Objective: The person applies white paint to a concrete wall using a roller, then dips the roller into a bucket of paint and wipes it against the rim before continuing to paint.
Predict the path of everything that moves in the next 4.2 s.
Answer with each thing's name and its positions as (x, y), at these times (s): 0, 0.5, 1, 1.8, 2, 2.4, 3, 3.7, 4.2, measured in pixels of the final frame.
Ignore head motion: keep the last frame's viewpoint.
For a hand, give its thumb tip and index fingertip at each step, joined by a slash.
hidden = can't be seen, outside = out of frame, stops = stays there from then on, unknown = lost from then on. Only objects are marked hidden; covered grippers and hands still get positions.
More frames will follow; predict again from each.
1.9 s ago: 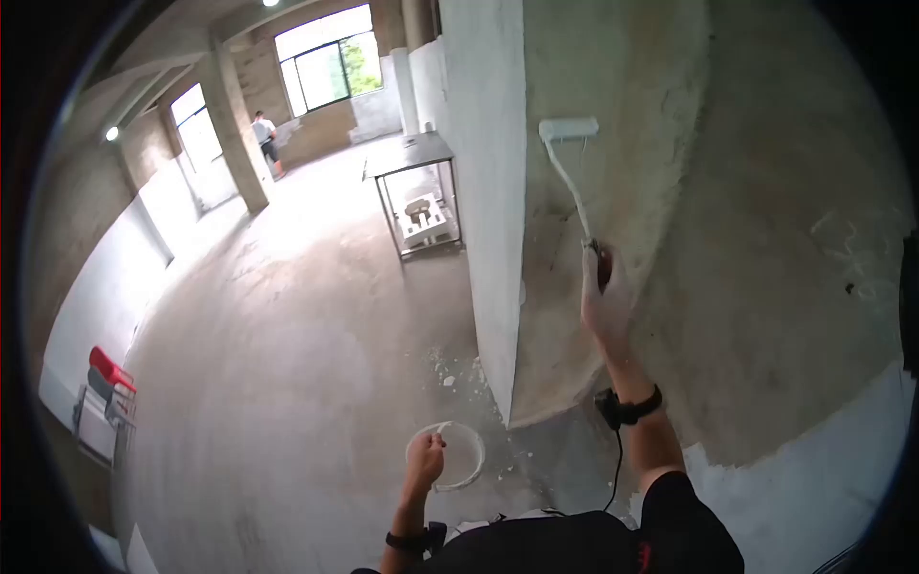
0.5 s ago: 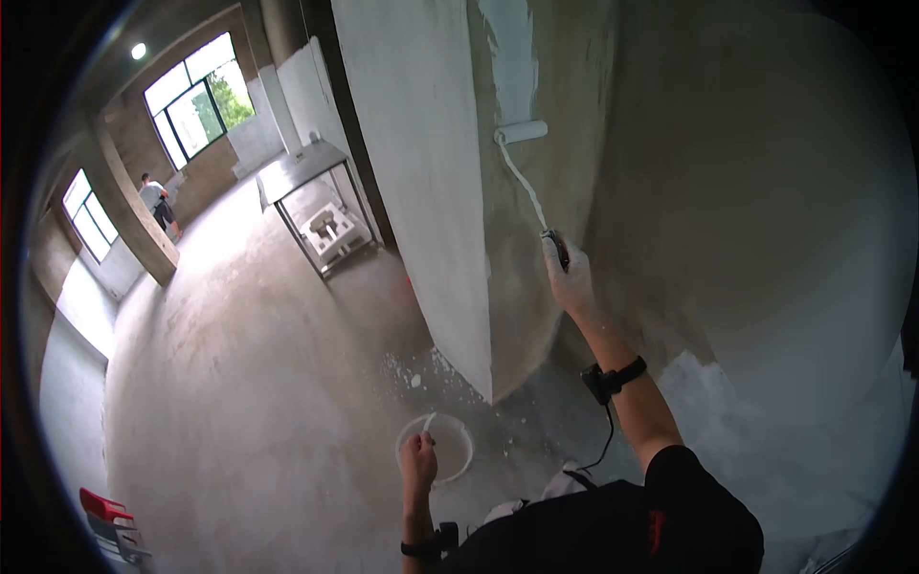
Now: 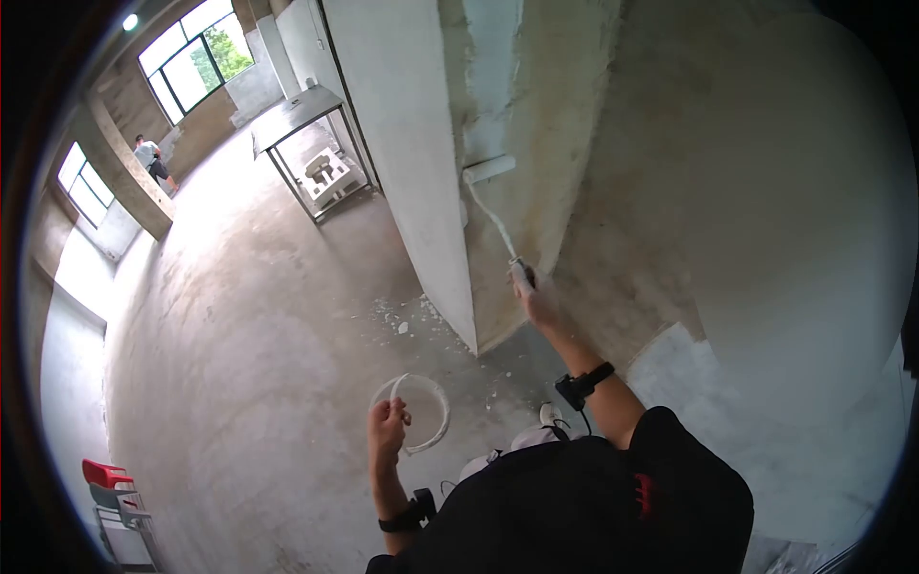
small white paint roller: (494, 218) (484, 176) (467, 48) (471, 159) (479, 202) (486, 206) outside (489, 203) (488, 216)
small plastic paint bucket: (411, 413) (420, 411) (432, 402) (431, 402) (432, 404) (434, 404) (431, 414) stops
left hand: (397, 397)/(405, 407) (401, 404)/(404, 404) (411, 393)/(415, 396) (421, 395)/(419, 393) (423, 396)/(420, 393) (424, 399)/(424, 398) (423, 402)/(424, 407) (425, 408)/(424, 404) (424, 410)/(423, 407)
right hand: (516, 269)/(512, 278) (513, 225)/(513, 243) (485, 91)/(478, 123) (499, 206)/(501, 234) (506, 243)/(509, 269) (513, 248)/(512, 275) (512, 33)/(504, 61) (517, 245)/(516, 271) (511, 254)/(514, 279)

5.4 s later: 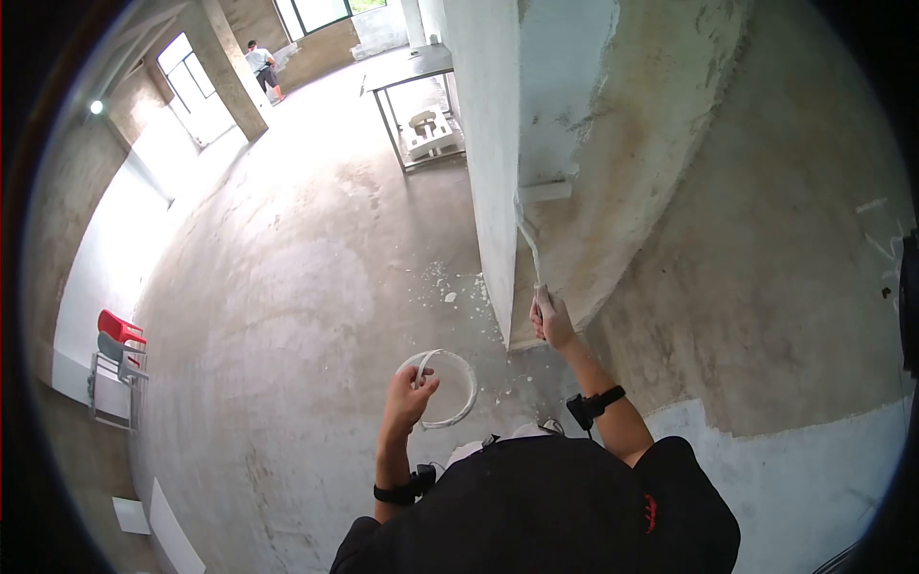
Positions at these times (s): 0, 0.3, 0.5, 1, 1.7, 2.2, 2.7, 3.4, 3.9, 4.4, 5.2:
small white paint roller: (530, 241) (526, 260) (533, 226) (547, 44) outside (537, 170) (559, 205) outside outside (574, 179) (578, 72)
left hand: (436, 380)/(430, 374) (435, 385)/(429, 378) (433, 390)/(428, 385) (430, 391)/(426, 388) (430, 384)/(425, 380) (435, 382)/(430, 377) (441, 387)/(437, 382) (438, 385)/(432, 379) (437, 386)/(432, 385) (443, 383)/(435, 382) (439, 389)/(432, 394)
right hand: (543, 285)/(539, 315) (539, 302)/(535, 325) (542, 274)/(535, 300) (562, 108)/(557, 150) (561, 14)/(553, 60) (553, 221)/(547, 257) (565, 265)/(563, 266) (607, 21)/(643, 13) (615, 15)/(619, 21) (577, 237)/(577, 245) (585, 146)/(585, 138)

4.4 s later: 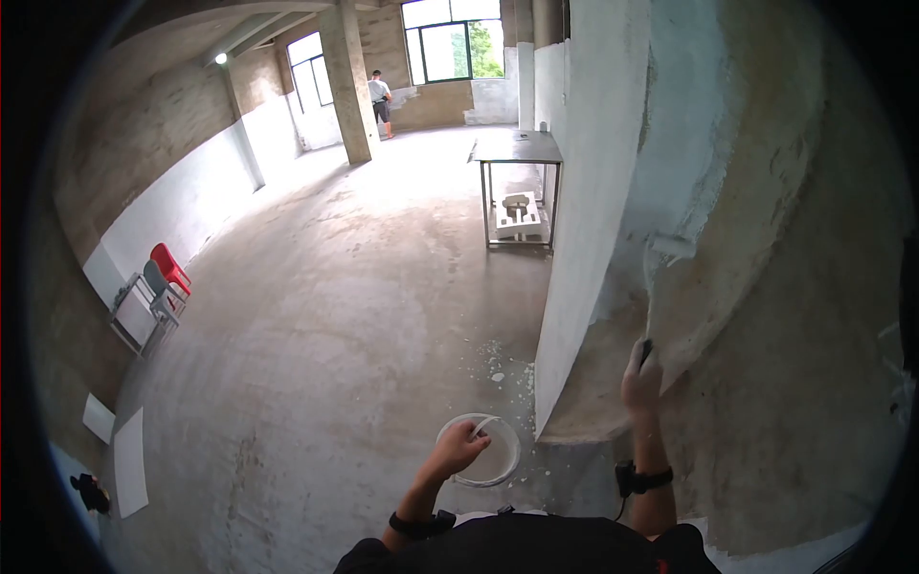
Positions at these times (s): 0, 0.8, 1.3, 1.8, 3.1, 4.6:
small white paint roller: (650, 293) (674, 202) (662, 200) (615, 324) (663, 122) (654, 123)
right hand: (642, 343)/(639, 351) (668, 266)/(668, 259) (654, 258)/(655, 254) (609, 369)/(608, 374) (656, 183)/(656, 198) (642, 187)/(658, 191)

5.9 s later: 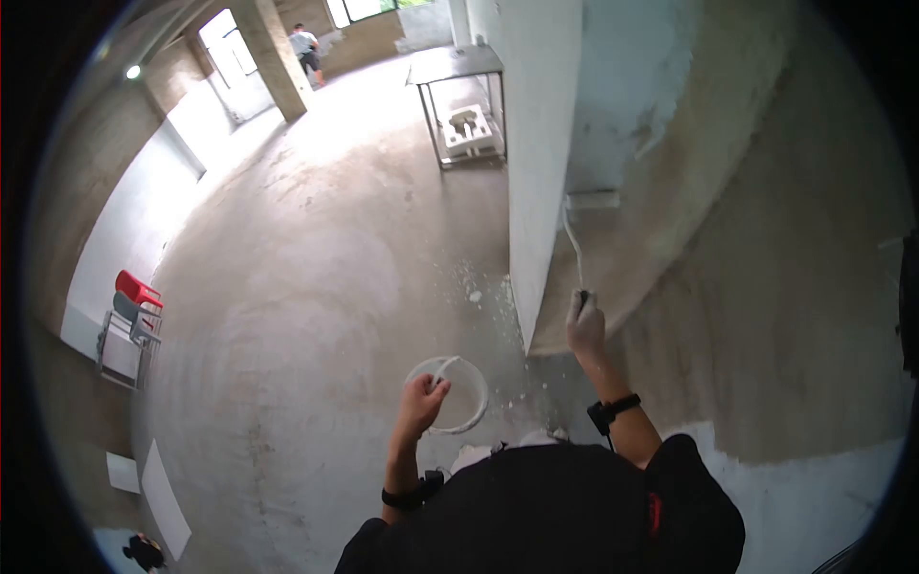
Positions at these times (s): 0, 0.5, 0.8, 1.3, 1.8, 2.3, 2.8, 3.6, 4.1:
small white paint roller: (576, 245) (573, 256) (588, 173) (583, 180) (558, 280) (568, 246) (614, 92) (560, 288) (592, 251)
small plastic paint bucket: (447, 395) (459, 397) stops
left hand: (446, 383)/(440, 390) (453, 387)/(448, 394) (458, 385)/(453, 390) (459, 384)/(454, 392) (461, 383)/(457, 388) (465, 382)/(460, 388) (463, 381)/(457, 387) (466, 377)/(459, 384) (463, 378)/(452, 388)
right hand: (576, 293)/(580, 299) (573, 298)/(578, 305) (587, 228)/(591, 238) (580, 236)/(585, 243) (558, 317)/(567, 322) (566, 293)/(570, 293) (605, 148)/(605, 165) (565, 327)/(567, 330) (593, 294)/(593, 302)

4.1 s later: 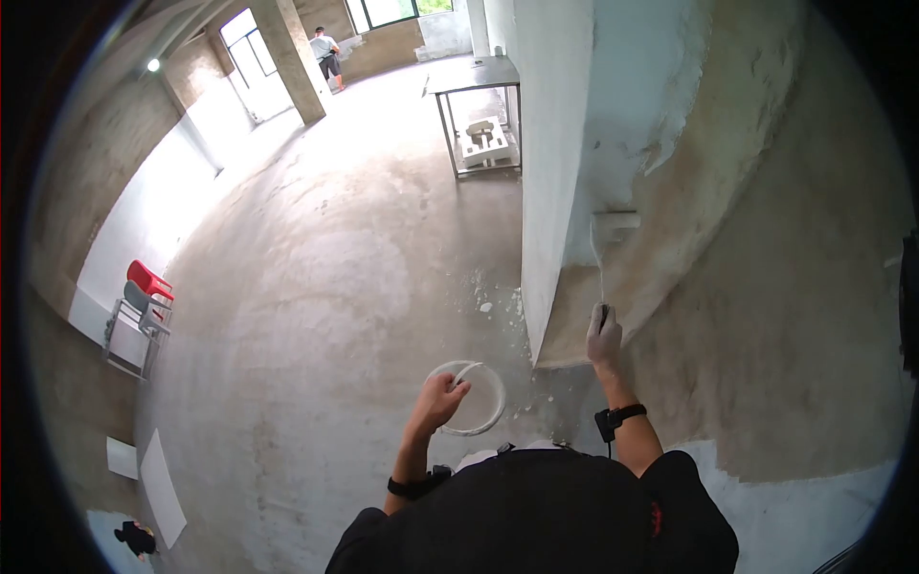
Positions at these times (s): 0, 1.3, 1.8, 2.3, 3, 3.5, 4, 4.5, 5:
small white paint roller: (599, 264) (589, 294) (627, 240) (700, 49) (651, 174) (607, 275) (676, 99) hidden (689, 101)
right hand: (599, 306)/(598, 315) (588, 336)/(587, 343) (619, 288)/(617, 298) (694, 108)/(686, 128) (647, 229)/(644, 240) (607, 321)/(609, 327) (665, 162)/(662, 176) outside (690, 165)/(687, 182)

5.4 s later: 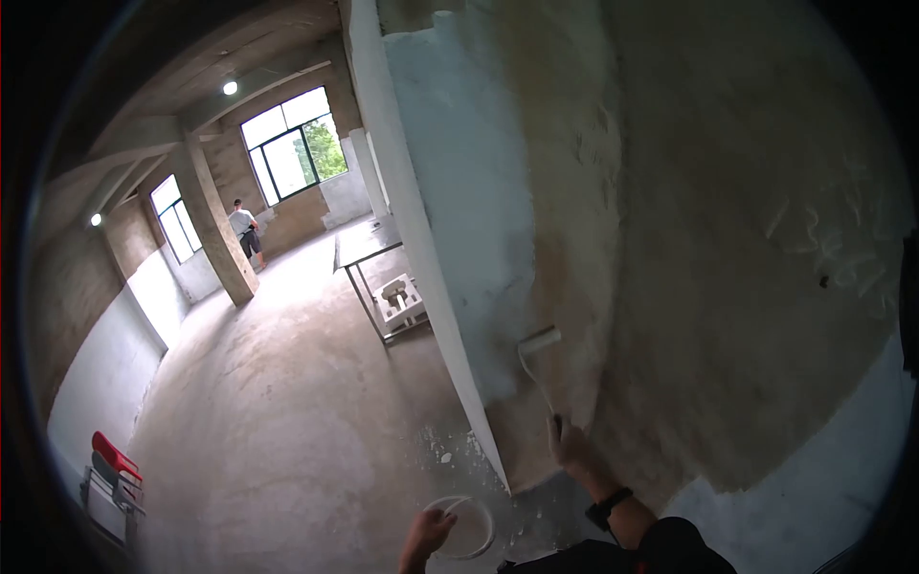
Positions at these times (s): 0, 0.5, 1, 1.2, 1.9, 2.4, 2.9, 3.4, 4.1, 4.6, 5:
small white paint roller: (537, 382) (486, 257) (422, 58) outside (424, 92) (479, 273) (487, 299) (440, 109) outside (461, 223) (502, 374)
small plastic paint bucket: (458, 528) (447, 534) (434, 530) (425, 524) (425, 518) (438, 513) (432, 517) (408, 529) (402, 526) (439, 515) (450, 519)
left hand: (453, 515)/(448, 520) (449, 523)/(444, 524) (434, 519)/(432, 514) (423, 516)/(419, 511) (423, 513)/(422, 509) (434, 508)/(433, 506) (432, 516)/(432, 509) (409, 526)/(408, 522) (403, 523)/(404, 521) (438, 512)/(438, 513) (453, 513)/(452, 513)
right hand: (550, 420)/(556, 422) (499, 317)/(508, 317) (434, 114)/(457, 132) (405, 42)/(432, 54) (442, 152)/(460, 169) (494, 331)/(505, 337) (500, 352)/(509, 358) (462, 172)/(476, 191) (378, 13)/(400, 37) (479, 292)/(490, 280) (517, 417)/(523, 419)

